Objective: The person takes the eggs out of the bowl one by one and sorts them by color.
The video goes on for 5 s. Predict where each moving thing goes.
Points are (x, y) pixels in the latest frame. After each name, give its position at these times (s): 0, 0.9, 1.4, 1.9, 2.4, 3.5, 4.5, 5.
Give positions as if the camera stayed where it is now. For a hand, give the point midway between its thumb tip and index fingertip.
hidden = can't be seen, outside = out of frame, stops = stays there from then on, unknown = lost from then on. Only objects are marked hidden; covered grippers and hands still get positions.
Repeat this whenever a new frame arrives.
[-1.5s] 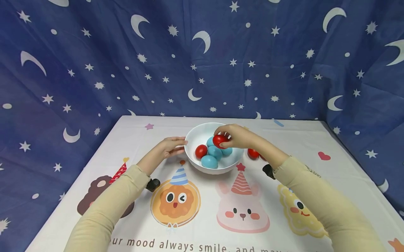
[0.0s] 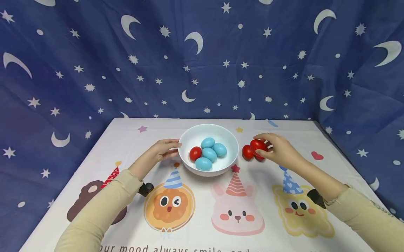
red egg: (258, 146) (274, 148) (275, 148) (274, 151) (272, 154) stops
right hand: (254, 146) (272, 146) (273, 144) (272, 147) (270, 150) (269, 148) (271, 146) (271, 142)

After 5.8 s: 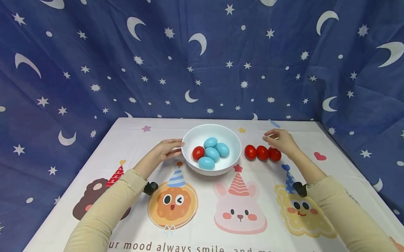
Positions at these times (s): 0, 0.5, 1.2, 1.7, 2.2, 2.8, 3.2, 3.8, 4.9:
right hand: (263, 136) (251, 138) (233, 141) (221, 146) (213, 149) (205, 149) (200, 147) (194, 146) (193, 157)

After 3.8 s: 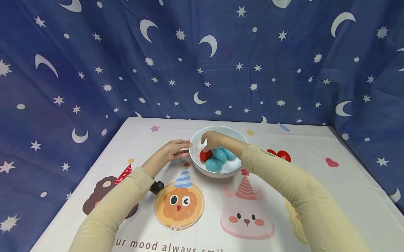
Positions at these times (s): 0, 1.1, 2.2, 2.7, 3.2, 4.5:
red egg: (205, 155) (206, 159) (206, 158) (207, 154) (212, 148) (231, 149)
right hand: (202, 148) (200, 158) (202, 159) (202, 154) (207, 147) (228, 148)

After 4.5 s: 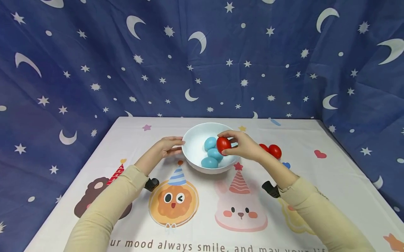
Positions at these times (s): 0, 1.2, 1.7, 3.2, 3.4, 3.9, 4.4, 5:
red egg: (223, 146) (259, 141) (269, 142) (289, 146) (289, 148) (287, 151) stops
right hand: (220, 144) (255, 139) (265, 140) (284, 145) (284, 146) (282, 150) stops

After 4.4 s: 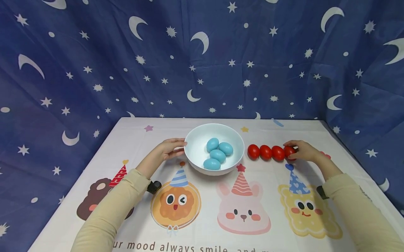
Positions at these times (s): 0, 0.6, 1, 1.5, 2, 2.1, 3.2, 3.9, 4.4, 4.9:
right hand: (285, 152) (284, 151) (284, 152) (285, 152) (285, 148) (283, 146) (256, 144) (233, 141) (225, 142) (223, 142)

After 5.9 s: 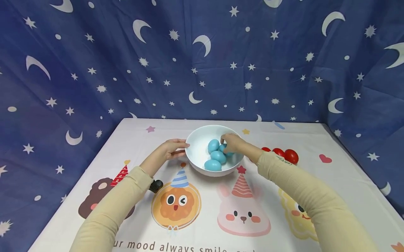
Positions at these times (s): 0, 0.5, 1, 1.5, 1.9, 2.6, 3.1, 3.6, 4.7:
light blue egg: (226, 150) (227, 148) (226, 147) (226, 147) (227, 149) (238, 156) (247, 163) (254, 168) (257, 170)
right hand: (222, 148) (222, 146) (222, 145) (223, 145) (224, 147) (236, 154) (245, 162) (251, 167) (253, 167)

